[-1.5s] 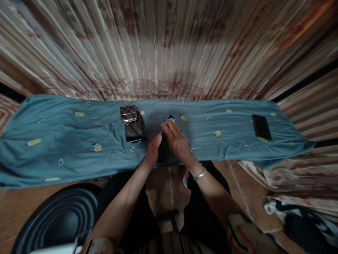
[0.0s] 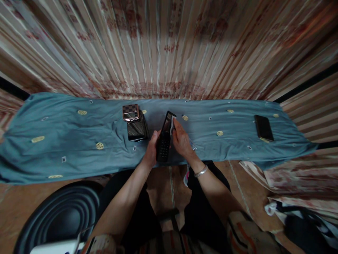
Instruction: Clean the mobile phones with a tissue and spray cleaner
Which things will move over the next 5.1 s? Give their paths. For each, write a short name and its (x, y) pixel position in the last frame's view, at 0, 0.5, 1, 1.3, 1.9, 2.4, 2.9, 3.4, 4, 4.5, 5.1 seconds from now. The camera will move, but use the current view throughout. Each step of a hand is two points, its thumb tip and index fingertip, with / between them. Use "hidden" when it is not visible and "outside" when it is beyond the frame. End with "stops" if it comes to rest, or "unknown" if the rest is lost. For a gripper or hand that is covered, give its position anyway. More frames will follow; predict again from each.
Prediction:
black flip phone: (166, 137) (163, 135) (163, 134) (162, 133) (160, 132) (162, 132) (161, 131) (162, 133) (164, 135) stops
white tissue: (173, 125) (169, 127) (168, 128) (168, 130) (165, 130) (160, 133) (157, 134) (158, 133) (161, 129) (164, 125) (160, 129)
left hand: (158, 128)/(169, 129) (157, 127)/(167, 128) (156, 128)/(163, 128) (154, 128)/(161, 129) (154, 126)/(161, 127) (157, 127)/(162, 127) (154, 126)/(160, 128) (156, 129)/(161, 129) (159, 130)/(164, 132) stops
right hand: (174, 131)/(172, 119) (171, 135)/(167, 121) (172, 134)/(168, 123) (171, 133)/(167, 127) (170, 133)/(163, 129) (165, 135)/(158, 132) (163, 136)/(155, 133) (163, 136)/(155, 134) (163, 135)/(156, 131) (169, 128)/(163, 123) (164, 131)/(159, 128)

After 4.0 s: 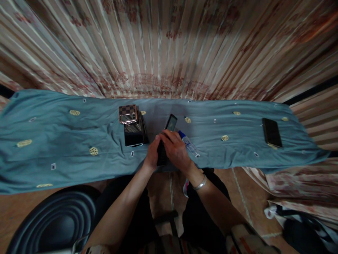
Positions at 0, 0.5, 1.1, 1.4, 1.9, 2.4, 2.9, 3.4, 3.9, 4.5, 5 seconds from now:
black flip phone: (165, 140) (166, 142) (165, 142) (167, 144) (168, 144) (167, 143) (165, 139) (162, 137) (160, 135) (157, 132) (155, 131)
white tissue: (162, 133) (165, 129) (160, 133) (167, 126) (177, 122) (181, 126) (176, 135) (171, 140) (168, 144) (167, 153) (165, 157)
left hand: (159, 135)/(165, 136) (163, 137)/(168, 134) (162, 136)/(166, 135) (164, 137)/(167, 134) (165, 139)/(169, 137) (162, 138)/(166, 136) (160, 135)/(164, 132) (158, 133)/(162, 130) (156, 132)/(160, 128) (152, 127)/(157, 125) (148, 125)/(154, 121)
right hand: (163, 141)/(156, 136) (170, 132)/(164, 127) (164, 136)/(160, 132) (172, 128)/(166, 123) (181, 122)/(175, 118) (182, 121)/(177, 121) (175, 125)/(172, 130) (171, 131)/(167, 134) (168, 136)/(168, 143) (165, 145)/(161, 148) (162, 152)/(160, 156)

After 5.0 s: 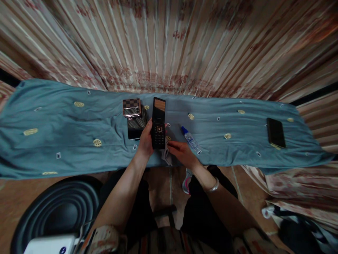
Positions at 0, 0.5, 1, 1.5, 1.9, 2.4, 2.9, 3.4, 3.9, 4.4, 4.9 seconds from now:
black flip phone: (158, 125) (160, 125) (163, 124) (167, 127) (171, 130) (172, 136) (176, 141) (177, 143) (176, 140) (176, 139) (175, 138)
white tissue: (167, 151) (163, 144) (161, 144) (166, 137) (170, 130) (174, 125) (180, 120) (184, 120) (188, 120) (191, 121) (188, 120)
left hand: (152, 118)/(157, 116) (152, 120)/(161, 120) (154, 120)/(165, 123) (159, 121)/(169, 122) (164, 126)/(171, 126) (167, 128)/(173, 127) (175, 134)/(179, 132) (173, 134)/(180, 136) (168, 132)/(178, 132) (169, 133)/(177, 131) (170, 132)/(175, 130)
right hand: (165, 146)/(162, 150) (166, 148)/(161, 140) (164, 148)/(158, 138) (167, 142)/(164, 130) (169, 132)/(168, 121) (168, 129)/(164, 124) (183, 115)/(179, 111) (186, 113)/(182, 112) (190, 112)/(186, 114) (192, 113)/(188, 119) (190, 115)/(184, 123)

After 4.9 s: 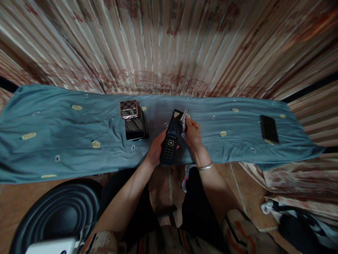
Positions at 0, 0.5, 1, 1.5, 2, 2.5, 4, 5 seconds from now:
black flip phone: (172, 137) (169, 134) (166, 132) (166, 131) (164, 129) (162, 128) (165, 130) (168, 131)
white tissue: (184, 120) (174, 125) (171, 130) (171, 134) (168, 140) (167, 150) (163, 150) (162, 135)
left hand: (167, 131)/(172, 129) (165, 130)/(168, 126) (163, 128)/(166, 124) (163, 128)/(167, 123) (158, 124)/(164, 122) (154, 123)/(161, 119) (155, 123)/(167, 125) (158, 126)/(169, 123)
right hand: (185, 115)/(181, 123) (177, 120)/(176, 131) (173, 126)/(172, 136) (172, 129)/(170, 137) (170, 136)/(168, 145) (168, 145)/(168, 155) (164, 146)/(159, 140) (166, 141)/(158, 135)

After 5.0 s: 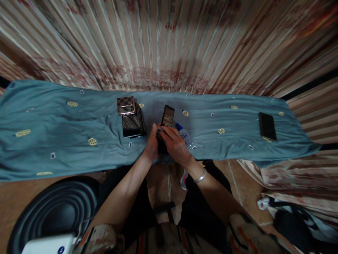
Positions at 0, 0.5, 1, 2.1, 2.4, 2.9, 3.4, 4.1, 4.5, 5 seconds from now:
black flip phone: (166, 128) (166, 134) (167, 134) (165, 130) (163, 129) (159, 126) (159, 126) (157, 125) (160, 125) (165, 126)
white tissue: (160, 132) (164, 118) (172, 112) (172, 120) (168, 126) (166, 134) (167, 146) (166, 144) (157, 147) (160, 135)
left hand: (156, 123)/(166, 120) (159, 124)/(168, 120) (163, 126)/(170, 125) (162, 126)/(165, 122) (159, 125)/(163, 120) (155, 122)/(160, 117) (153, 122)/(159, 117) (147, 119)/(158, 119) (148, 119)/(162, 119) (154, 121)/(166, 123)
right hand: (164, 138)/(156, 132) (168, 128)/(162, 117) (175, 120)/(171, 108) (170, 122)/(167, 121) (168, 126)/(164, 125) (164, 132)/(161, 135) (165, 143)/(163, 148) (167, 148)/(162, 143) (162, 151)/(155, 144) (164, 140)/(157, 131)

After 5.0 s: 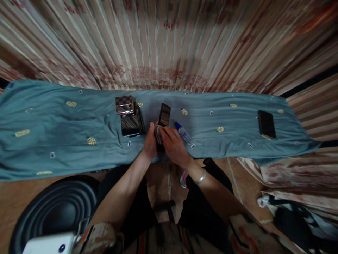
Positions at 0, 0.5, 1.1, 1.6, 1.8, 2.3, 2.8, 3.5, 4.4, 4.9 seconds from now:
black flip phone: (163, 125) (165, 130) (169, 136) (168, 135) (168, 135) (168, 135) (162, 136) (155, 135) (158, 142) (157, 144)
white tissue: (158, 134) (161, 124) (173, 112) (179, 113) (179, 113) (179, 112) (180, 121) (165, 141) (156, 130) (153, 131)
left hand: (153, 120)/(164, 122) (158, 124)/(167, 123) (164, 127)/(171, 125) (163, 129)/(168, 125) (163, 129)/(169, 125) (162, 130)/(170, 129) (154, 128)/(164, 127) (146, 125)/(161, 124) (151, 128)/(162, 125) (149, 126)/(157, 127)
right hand: (163, 139)/(156, 129) (165, 130)/(160, 121) (178, 118)/(173, 107) (180, 113)/(177, 110) (180, 113)/(177, 111) (181, 113)/(178, 110) (181, 122)/(179, 118) (170, 142)/(163, 138) (162, 138)/(154, 126) (159, 140)/(150, 128)

